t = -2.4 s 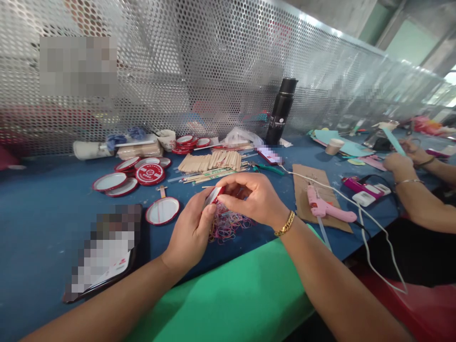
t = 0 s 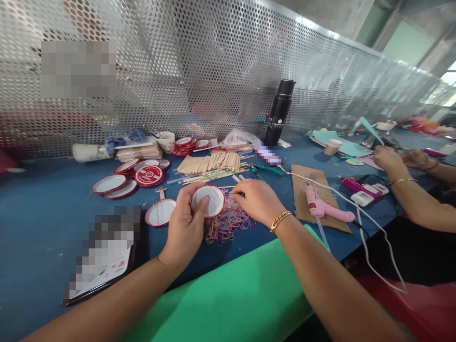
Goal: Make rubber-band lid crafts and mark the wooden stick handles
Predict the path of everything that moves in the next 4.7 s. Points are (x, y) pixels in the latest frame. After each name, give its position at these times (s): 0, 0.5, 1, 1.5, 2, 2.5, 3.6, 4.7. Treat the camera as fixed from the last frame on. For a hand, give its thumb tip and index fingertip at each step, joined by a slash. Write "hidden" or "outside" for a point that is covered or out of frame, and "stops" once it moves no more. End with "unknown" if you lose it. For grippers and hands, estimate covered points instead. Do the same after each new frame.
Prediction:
small pink rubber band: hidden hidden hidden hidden (235, 207) (231, 197) (220, 200) (219, 203)
left hand: (206, 197)/(204, 187) (206, 201)/(203, 183) (206, 201)/(203, 183) (203, 199)/(198, 181) (202, 199)/(197, 177) (201, 200)/(215, 203) (219, 203)/(219, 203) (216, 204)/(217, 208)
right hand: (234, 195)/(231, 200) (235, 195)/(229, 196) (235, 196)/(232, 200) (238, 193)/(232, 195) (239, 206)/(239, 208) (231, 196)/(234, 198) (221, 200)/(225, 202) (222, 204)/(224, 206)

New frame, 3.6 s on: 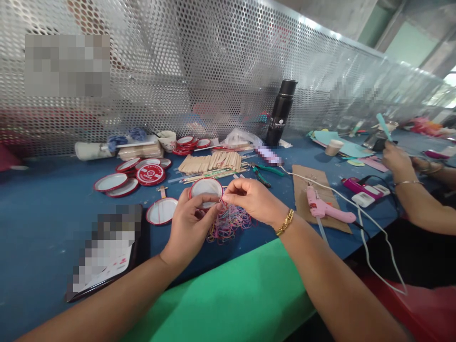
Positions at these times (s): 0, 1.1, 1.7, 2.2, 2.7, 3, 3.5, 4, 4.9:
red lid with white inside: (206, 193) (207, 194) (208, 194) (211, 208) (215, 209) (216, 210) (218, 207) (217, 205) (201, 190)
small pink rubber band: (221, 199) (219, 202) (218, 202) (210, 207) (211, 210) (212, 211) (211, 207) (210, 205) hidden
left hand: (220, 202)/(220, 202) (216, 203)/(217, 207) (213, 201)/(217, 208) (207, 197)/(205, 188) (209, 198)/(208, 195) (207, 199)/(208, 197) (212, 196)/(211, 194) (209, 197)/(204, 194) (193, 185)/(188, 185)
right hand: (222, 199)/(226, 201) (222, 203)/(224, 205) (220, 203)/(208, 181) (215, 232)/(207, 185) (211, 240)/(207, 192) (210, 246)/(206, 194) (210, 241)/(208, 191) (207, 243)/(207, 189) (214, 196)/(210, 186)

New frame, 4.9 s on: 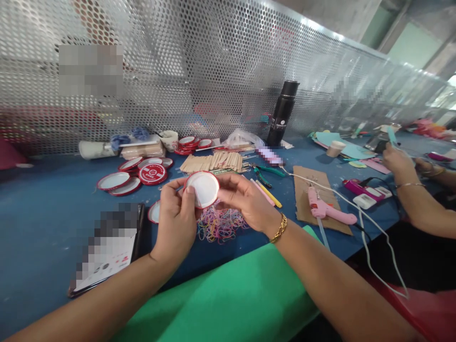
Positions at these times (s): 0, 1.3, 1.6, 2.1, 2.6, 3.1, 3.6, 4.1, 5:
red lid with white inside: (202, 190) (216, 188) (218, 182) (221, 178) (218, 178) (211, 195) (212, 197) (214, 204) (212, 209)
left hand: (195, 185)/(189, 184) (206, 194)/(207, 201) (208, 192)/(208, 199) (208, 194)/(210, 198) (206, 196)/(209, 195) (208, 192)/(209, 192) (219, 197)/(207, 181) (203, 194)/(207, 192) (193, 194)/(199, 199)
right hand: (215, 196)/(211, 185) (219, 196)/(214, 173) (220, 192)/(220, 169) (224, 186)/(225, 165) (225, 187)/(224, 163) (222, 200)/(208, 176) (229, 182)/(231, 195) (226, 197)/(227, 197) (224, 199)/(225, 200)

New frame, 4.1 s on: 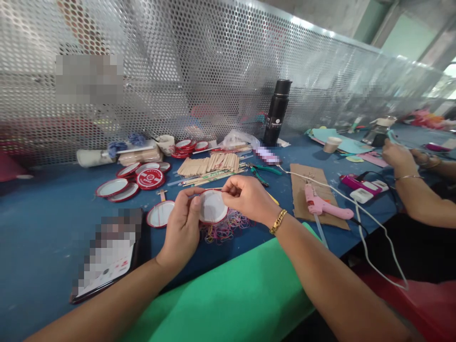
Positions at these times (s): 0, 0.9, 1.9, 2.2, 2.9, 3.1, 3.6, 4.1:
red lid with white inside: (211, 206) (209, 211) (210, 197) (213, 202) (216, 204) (215, 207) (212, 202) (213, 194)
small pale rubber band: hidden hidden hidden (232, 184) (213, 201) (213, 206) (215, 196) (212, 197)
left hand: (199, 197)/(204, 194) (189, 197)/(195, 202) (208, 198)/(204, 192) (210, 201)/(200, 196) (214, 206)/(216, 208) (210, 206)/(211, 212) (205, 197)/(206, 203) (208, 195)/(202, 195)
right hand: (223, 198)/(223, 199) (220, 200)/(221, 201) (250, 202)/(248, 206) (236, 186)/(236, 187) (215, 198)/(217, 204) (218, 204)/(220, 211) (220, 200)/(204, 187) (214, 226)/(214, 169)

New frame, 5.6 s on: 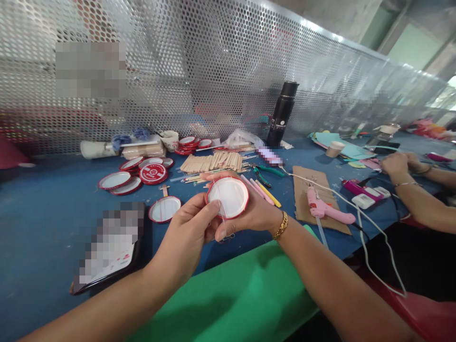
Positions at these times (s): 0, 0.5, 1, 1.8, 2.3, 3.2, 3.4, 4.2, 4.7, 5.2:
red lid with white inside: (228, 198) (221, 194) (221, 194) (221, 195) (221, 194) (218, 189) (221, 191) (225, 198) (225, 196) (223, 192)
left hand: (229, 205)/(221, 208) (222, 197)/(209, 211) (220, 198)/(207, 209) (223, 199)/(210, 208) (222, 198)/(209, 210) (213, 193)/(209, 203) (217, 196)/(211, 191) (223, 203)/(217, 187) (223, 203)/(214, 189) (219, 201)/(216, 213)
right hand: (217, 251)/(210, 183) (209, 236)/(209, 186) (210, 230)/(213, 182) (210, 235)/(211, 180) (209, 233)/(210, 183) (231, 173)/(227, 187) (230, 181)/(218, 176) (232, 181)/(216, 180) (233, 180)/(218, 179) (234, 176)/(220, 175)

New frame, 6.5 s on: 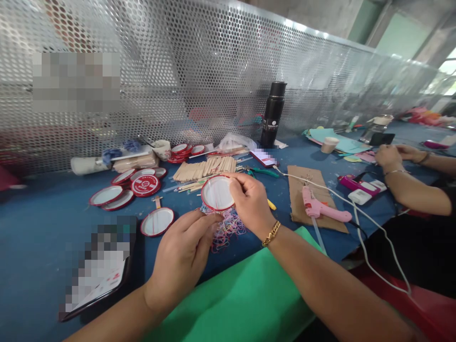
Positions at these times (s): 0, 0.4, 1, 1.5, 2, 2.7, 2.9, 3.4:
red lid with white inside: (219, 193) (218, 194) (218, 194) (210, 219) (211, 211) (213, 200) (217, 201) (217, 204)
left hand: (214, 226)/(224, 220) (212, 225)/(222, 220) (213, 224)/(222, 220) (198, 203)/(198, 204) (200, 199)/(198, 208) (203, 210)/(199, 187) (215, 224)/(204, 190) (216, 224)/(203, 198)
right hand: (232, 180)/(219, 179) (231, 180)/(218, 179) (230, 181)/(216, 179) (214, 197)/(197, 202) (218, 192)/(201, 193) (225, 186)/(210, 179) (226, 183)/(212, 179) (224, 185)/(212, 188)

